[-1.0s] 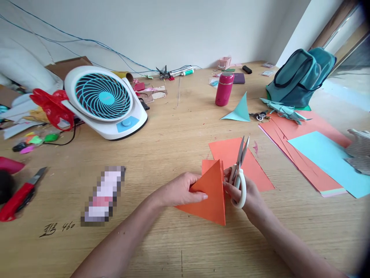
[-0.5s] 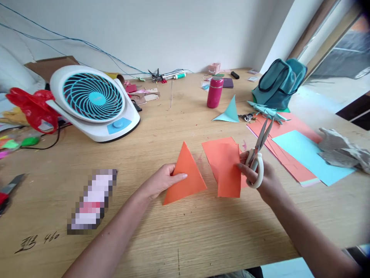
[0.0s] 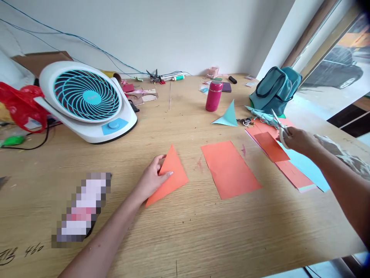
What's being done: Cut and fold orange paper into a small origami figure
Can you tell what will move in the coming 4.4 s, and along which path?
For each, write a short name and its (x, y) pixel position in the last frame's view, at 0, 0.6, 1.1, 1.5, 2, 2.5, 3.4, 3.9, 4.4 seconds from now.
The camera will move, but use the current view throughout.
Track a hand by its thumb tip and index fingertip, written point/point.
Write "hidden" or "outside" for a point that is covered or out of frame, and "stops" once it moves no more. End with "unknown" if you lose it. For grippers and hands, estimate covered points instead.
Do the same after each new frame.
folded orange paper triangle: (170, 175) (166, 176) (161, 174) (168, 179) (178, 179) (184, 178) (183, 184) (185, 184) (196, 184)
white-handled scissors: (283, 130) (235, 170) (246, 168) (256, 153) stops
orange paper sheet: (230, 168) (226, 168) (247, 153) stops
left hand: (173, 171)/(167, 157) (164, 170)/(161, 155) (159, 169)/(157, 157) (165, 173)/(165, 162) (176, 174)/(177, 163) (181, 175)/(181, 163) (183, 177)/(182, 161) (183, 175)/(183, 161) (207, 213)/(187, 163)
right hand: (278, 134)/(288, 136) (239, 176)/(239, 175) (249, 175)/(248, 171) (258, 158)/(260, 157) (259, 159)/(260, 159) (255, 156)/(255, 154) (202, 183)/(196, 180) (200, 189)/(195, 183) (200, 177)/(203, 180)

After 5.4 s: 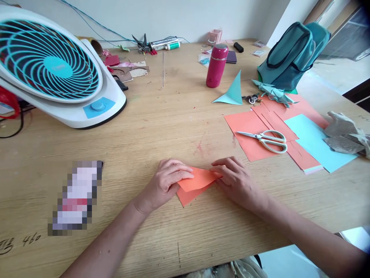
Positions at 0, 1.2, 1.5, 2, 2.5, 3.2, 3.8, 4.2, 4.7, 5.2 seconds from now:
folded orange paper triangle: (194, 183) (197, 181) (197, 184) (196, 186) (199, 191) (205, 185) (205, 184) (210, 182) (176, 175) (175, 173)
left hand: (183, 179)/(195, 180) (193, 183)/(193, 188) (194, 179)/(192, 182) (195, 172)/(193, 174) (199, 185)/(195, 178) (201, 182)/(201, 188) (200, 185)/(198, 193) (202, 184)/(208, 186) (207, 183)/(223, 175) (207, 182)/(223, 175)
right hand: (219, 174)/(210, 170) (219, 178)/(215, 179) (218, 175)/(218, 177) (218, 174)/(220, 177) (218, 177)/(219, 177) (223, 174)/(224, 175) (229, 180)/(228, 173) (221, 178)/(216, 177) (216, 181)/(209, 185) (222, 176)/(209, 187)

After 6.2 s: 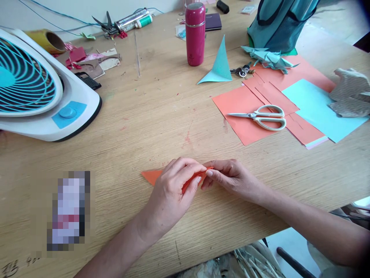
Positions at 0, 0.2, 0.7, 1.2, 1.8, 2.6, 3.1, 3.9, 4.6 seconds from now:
folded orange paper triangle: (154, 177) (153, 177) (150, 181) (151, 179) (155, 174) (155, 186) (185, 193) (175, 196) (175, 196)
left hand: (198, 176)/(208, 173) (198, 176)/(208, 173) (197, 176)/(212, 172) (197, 177)/(209, 176) (193, 183)/(202, 180) (194, 192)/(202, 189) (181, 189)/(187, 194) (173, 183)/(171, 191) (173, 183)/(172, 192)
right hand: (205, 172)/(198, 182) (205, 171)/(196, 180) (204, 177)/(197, 184) (203, 178)/(197, 186) (218, 188)/(213, 189) (210, 182)/(213, 190) (209, 181)/(211, 186) (213, 179)/(212, 183) (215, 183)/(215, 186)

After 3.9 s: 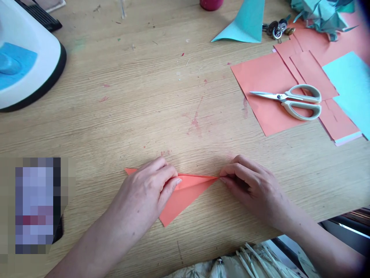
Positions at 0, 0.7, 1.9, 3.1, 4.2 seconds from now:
left hand: (175, 178)/(173, 187) (176, 179)/(173, 188) (179, 188)/(173, 202) (162, 180)/(162, 189) (163, 181)/(167, 186)
right hand: (226, 175)/(222, 179) (228, 181)/(226, 184) (218, 177)/(217, 179) (212, 176)/(219, 179) (211, 176)/(219, 178)

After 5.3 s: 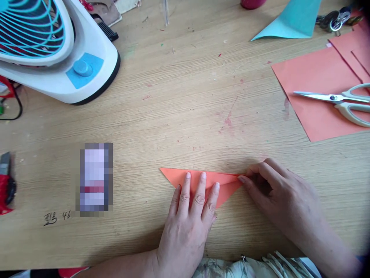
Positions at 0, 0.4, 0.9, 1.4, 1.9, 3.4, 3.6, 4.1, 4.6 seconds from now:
folded orange paper triangle: (197, 185) (195, 185) (195, 185) (197, 184) (200, 186) (222, 188) stops
left hand: (212, 211)/(217, 184) (212, 212)/(217, 184) (210, 210)/(215, 184) (210, 210)/(209, 183) (214, 196)/(210, 170) (215, 174)/(213, 190) stops
right hand: (242, 177)/(250, 180) (242, 177)/(250, 179) (245, 174)/(250, 179) (251, 178)/(252, 181) (250, 176)/(252, 180) (249, 175)/(250, 180) (247, 174)/(249, 180) stops

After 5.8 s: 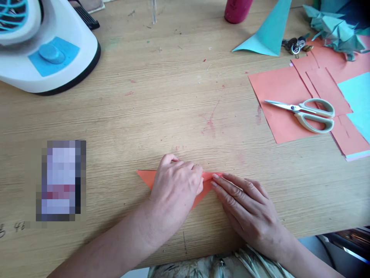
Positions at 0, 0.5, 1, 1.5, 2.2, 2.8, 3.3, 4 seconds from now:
folded orange paper triangle: (203, 188) (203, 188) (188, 193) (183, 192) stops
left hand: (195, 173)/(192, 184) (196, 173)/(192, 184) (182, 176)/(177, 187) (172, 178)/(166, 186) (167, 177)/(162, 186) (164, 179)/(158, 186) (168, 192)/(176, 182) (180, 211)/(177, 184)
right hand: (226, 202)/(212, 186) (226, 205)/(208, 188) (224, 201)/(204, 185) stops

